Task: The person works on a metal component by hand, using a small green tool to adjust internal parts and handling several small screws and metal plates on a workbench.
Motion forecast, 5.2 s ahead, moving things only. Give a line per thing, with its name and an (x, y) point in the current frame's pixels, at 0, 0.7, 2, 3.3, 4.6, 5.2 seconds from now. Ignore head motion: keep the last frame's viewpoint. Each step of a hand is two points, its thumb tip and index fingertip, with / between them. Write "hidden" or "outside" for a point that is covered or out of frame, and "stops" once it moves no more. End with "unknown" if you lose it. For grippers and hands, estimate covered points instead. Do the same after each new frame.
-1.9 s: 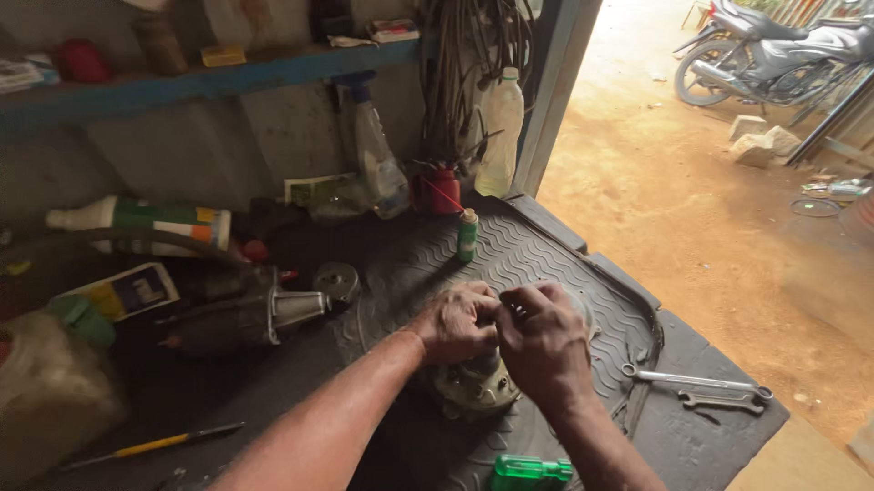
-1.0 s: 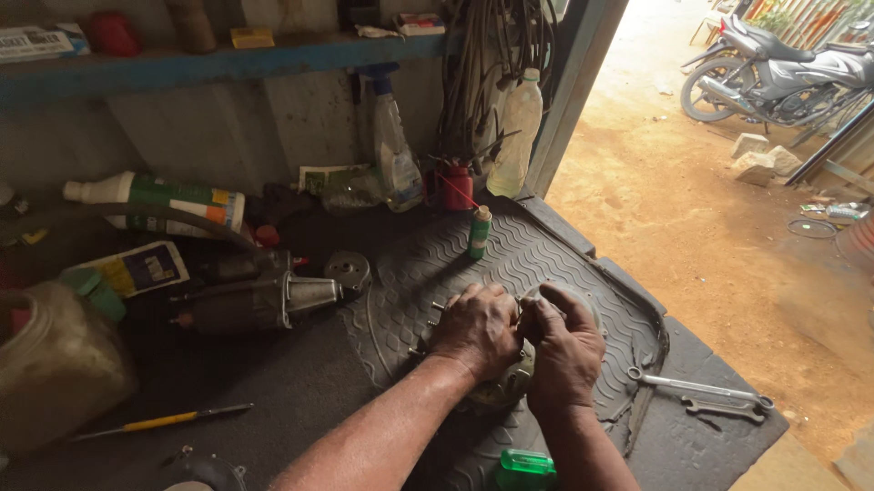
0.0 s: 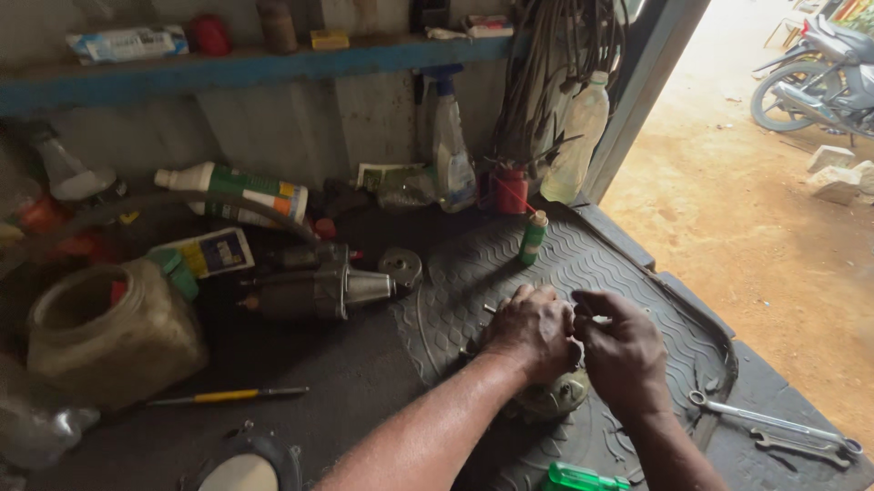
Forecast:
round metal housing with screws: (549, 387) (549, 385) (559, 374) (543, 380) (550, 375) (584, 371)
right hand: (577, 316)/(571, 294) (570, 328)/(584, 315) (579, 330)/(563, 318) (581, 327)/(570, 326) (584, 321)/(569, 315) (681, 415)/(683, 395)

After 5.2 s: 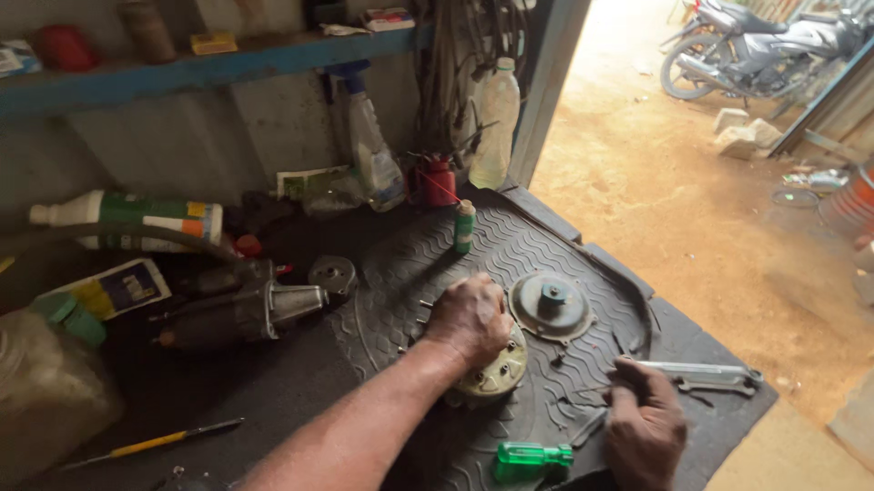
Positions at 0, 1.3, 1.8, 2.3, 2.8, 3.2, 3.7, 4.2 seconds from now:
round metal housing with screws: (488, 363) (524, 337) (524, 337) (524, 337) (504, 360) (488, 362) stops
small metal Allen key: hidden hidden hidden (588, 367) (594, 375) (561, 317) (540, 323) (519, 339)
left hand: (504, 312)/(498, 310) (524, 328)/(504, 319) (499, 323)/(495, 314) (561, 349)/(556, 335) (466, 424)/(487, 307) (501, 425)/(478, 307) stops
right hand: (618, 379)/(618, 360) (603, 381)/(601, 367) (604, 383)/(602, 366) (616, 381)/(617, 360) (613, 366)/(621, 348) (554, 314)/(548, 300) (551, 313)/(544, 299) (527, 306)/(523, 296)

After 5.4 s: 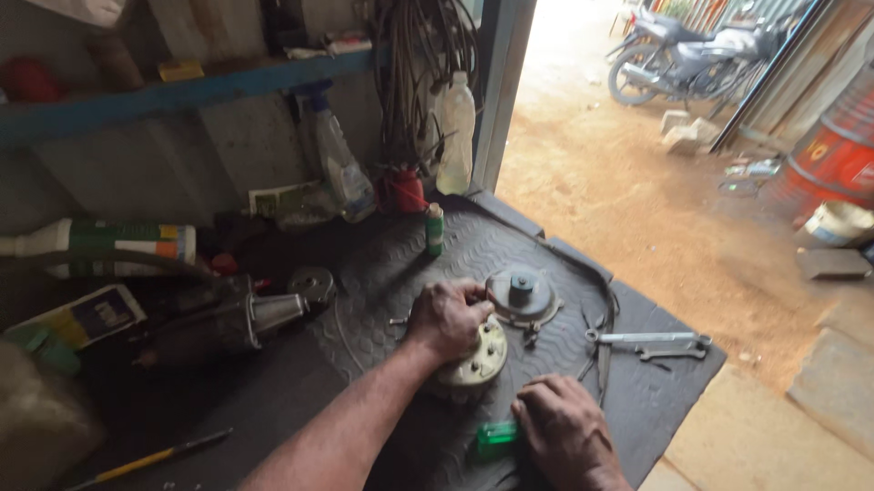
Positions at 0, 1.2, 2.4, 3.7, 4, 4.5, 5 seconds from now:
green-handled screwdriver: (500, 434) (500, 435) (563, 304) (522, 262) (539, 269) (520, 256) (534, 260)
small metal Allen key: (489, 300) (504, 301) (507, 301) hidden hidden hidden hidden
left hand: (492, 305)/(492, 300) (501, 318)/(497, 315) (497, 320)/(494, 318) (516, 364)/(500, 323) (518, 353)/(499, 316) (519, 369)/(490, 323) (510, 369)/(475, 284)
right hand: (518, 406)/(523, 399) (520, 404)/(525, 400) (569, 290)/(579, 289) (491, 267)/(503, 257) (501, 264)/(510, 268) (487, 264)/(498, 252) (505, 260)/(523, 259)

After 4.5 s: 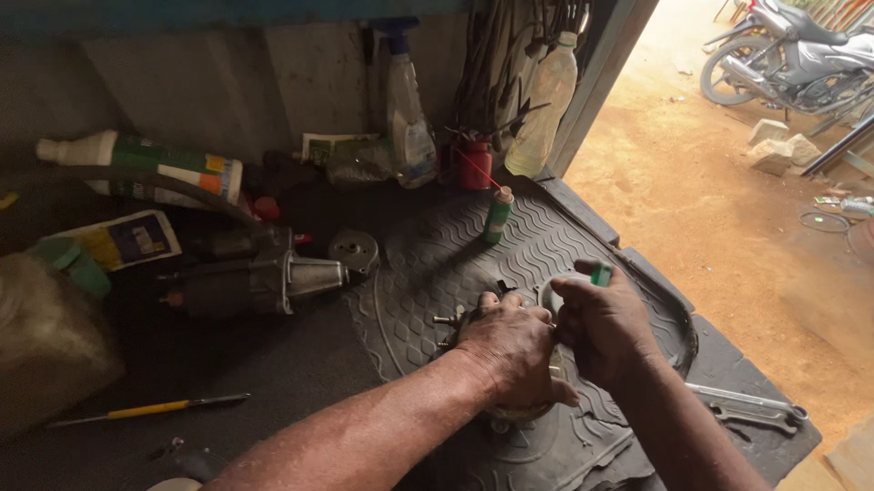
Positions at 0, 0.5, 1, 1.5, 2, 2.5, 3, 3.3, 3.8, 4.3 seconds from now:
round metal housing with screws: (519, 391) (529, 365) (525, 367) (520, 369) (523, 375) (523, 379) (523, 367) (522, 368) (517, 362) (517, 362)
green-handled screwdriver: (599, 277) (614, 283) (576, 268) (592, 273) (552, 266) (582, 317) (580, 313) (580, 317) (584, 367) (589, 416)
left hand: (579, 409)/(546, 344) (566, 406)/(536, 296) (556, 394)/(532, 314) (555, 387)/(527, 312) (552, 390)/(524, 317) (556, 383)/(522, 316) (556, 373)/(526, 307) (555, 368)/(522, 310) (549, 375)/(517, 304) (550, 370)/(519, 301)
right hand: (558, 278)/(571, 265) (578, 276)/(598, 279) (547, 285)/(551, 264) (558, 277)/(568, 262) (533, 292)/(530, 268) (576, 287)/(568, 284) (557, 329)/(573, 308) (564, 335)/(582, 322) (603, 337)/(589, 339) (591, 431)/(595, 421)

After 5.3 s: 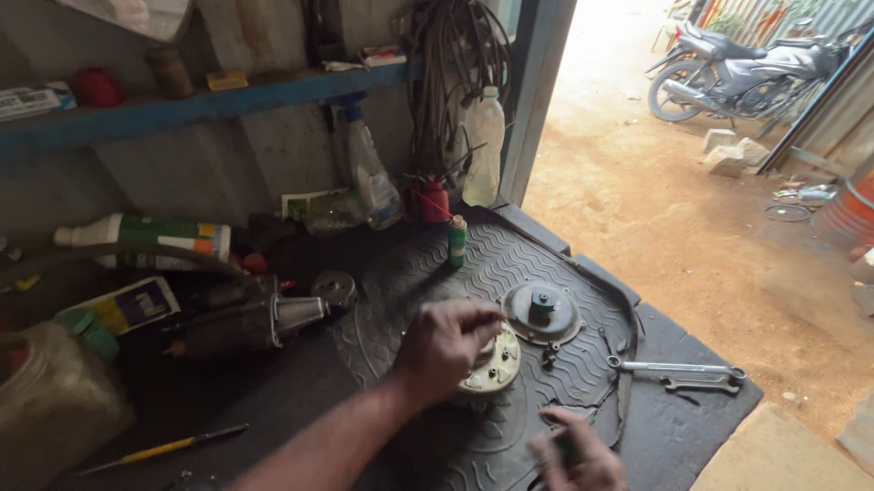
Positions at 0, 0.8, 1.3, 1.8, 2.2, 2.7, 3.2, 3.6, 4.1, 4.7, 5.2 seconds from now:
round metal housing with screws: (486, 363) (486, 363) (486, 363) (486, 363) (486, 363) (486, 363) (486, 363) (481, 363) (463, 352) (476, 350) (462, 370)
green-handled screwdriver: (564, 447) (562, 439) (563, 442) (573, 392) (543, 334) (557, 331) (554, 324) (513, 285) (467, 369) (560, 336) hidden
small metal Allen key: hidden (515, 312) (525, 335) (521, 324) (517, 325) (518, 321) (512, 328) (513, 330) (514, 334) (516, 337) hidden
left hand: (498, 323)/(502, 316) (510, 328)/(510, 326) (515, 342)/(510, 337) (509, 345)/(504, 339) (508, 345)/(503, 338) (510, 344)/(507, 340) (510, 348)/(508, 345) (503, 396)/(487, 326) (482, 377)/(494, 313) (504, 377)/(490, 315) (490, 376)/(488, 312)
right hand: (540, 437)/(548, 411) (539, 434)/(550, 404) (538, 439)/(556, 402) (575, 394)/(574, 377) (555, 334)/(548, 325) (564, 325)/(552, 313) (574, 312)/(570, 310) (494, 292)/(495, 291) (443, 364)/(456, 348) (597, 347)/(577, 332) (437, 312)/(441, 287)

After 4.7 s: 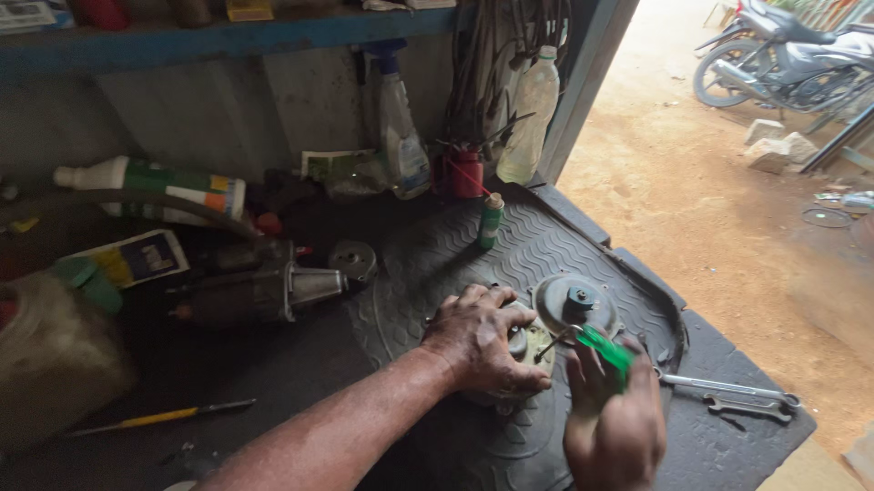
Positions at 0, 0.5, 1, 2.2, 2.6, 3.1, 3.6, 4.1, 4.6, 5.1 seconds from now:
round metal housing with screws: (511, 355) (491, 373) (515, 357) (505, 360) stops
green-handled screwdriver: (604, 349) hidden hidden hidden hidden hidden hidden hidden (571, 431) (613, 356)
small metal Allen key: (553, 344) hidden hidden hidden (543, 318) (566, 302) (560, 315) (567, 329) stops
left hand: (543, 390)/(528, 318) (524, 384)/(525, 313) (544, 385)/(527, 311) (523, 260)/(515, 247) (530, 314)/(550, 298) (560, 324)/(560, 322) (551, 331)/(549, 327) (557, 342)/(552, 338) (553, 355)/(551, 348) (548, 354)/(546, 347)
right hand: (646, 368)/(623, 347) (475, 310)/(481, 283) (554, 432)/(558, 416) (542, 433)/(551, 415) (546, 431)/(553, 414) (545, 432)/(552, 419) (544, 432)/(552, 420) (544, 433)/(551, 421) (572, 442)/(568, 403) (659, 355)/(647, 349)

